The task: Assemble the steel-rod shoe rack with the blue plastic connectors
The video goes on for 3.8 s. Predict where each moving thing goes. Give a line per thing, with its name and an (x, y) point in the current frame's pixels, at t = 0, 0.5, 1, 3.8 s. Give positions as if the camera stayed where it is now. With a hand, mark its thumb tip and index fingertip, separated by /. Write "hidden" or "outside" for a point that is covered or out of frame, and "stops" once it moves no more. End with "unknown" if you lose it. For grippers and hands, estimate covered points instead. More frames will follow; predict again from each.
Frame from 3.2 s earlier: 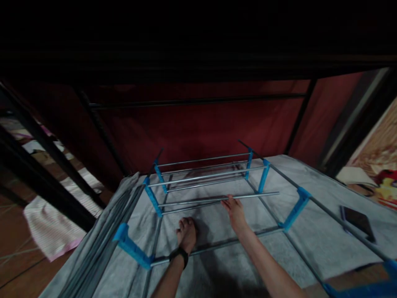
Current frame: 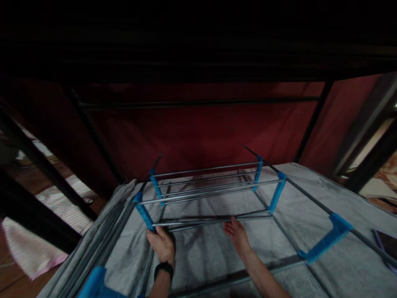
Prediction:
steel rod: (217, 219) (216, 220) (216, 218) (225, 206)

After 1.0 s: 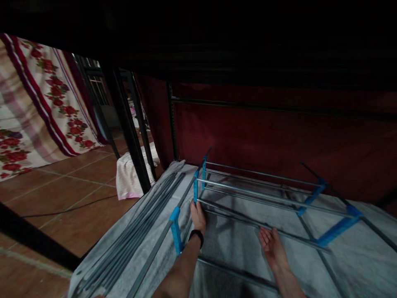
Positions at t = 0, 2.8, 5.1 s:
steel rod: (247, 219) (261, 212) (256, 210)

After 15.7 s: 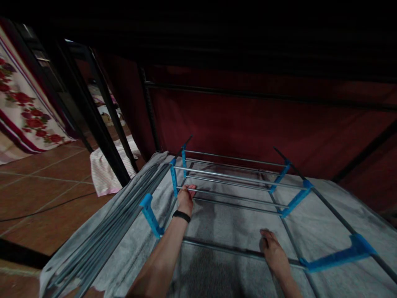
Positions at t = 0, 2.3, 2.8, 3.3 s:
steel rod: (226, 196) (233, 197) (235, 198) (231, 193)
left hand: (185, 186)/(187, 186) (187, 185)/(189, 185) (186, 181)/(187, 182) (199, 191)/(200, 191)

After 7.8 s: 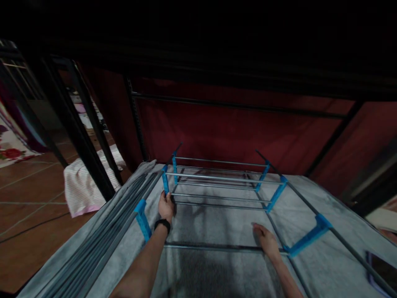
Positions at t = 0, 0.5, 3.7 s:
left hand: (168, 194)/(169, 192) (170, 193)/(169, 195) (211, 250)/(213, 246)
right hand: (257, 229)/(253, 226) (254, 238)/(250, 241) (250, 238)/(250, 240)

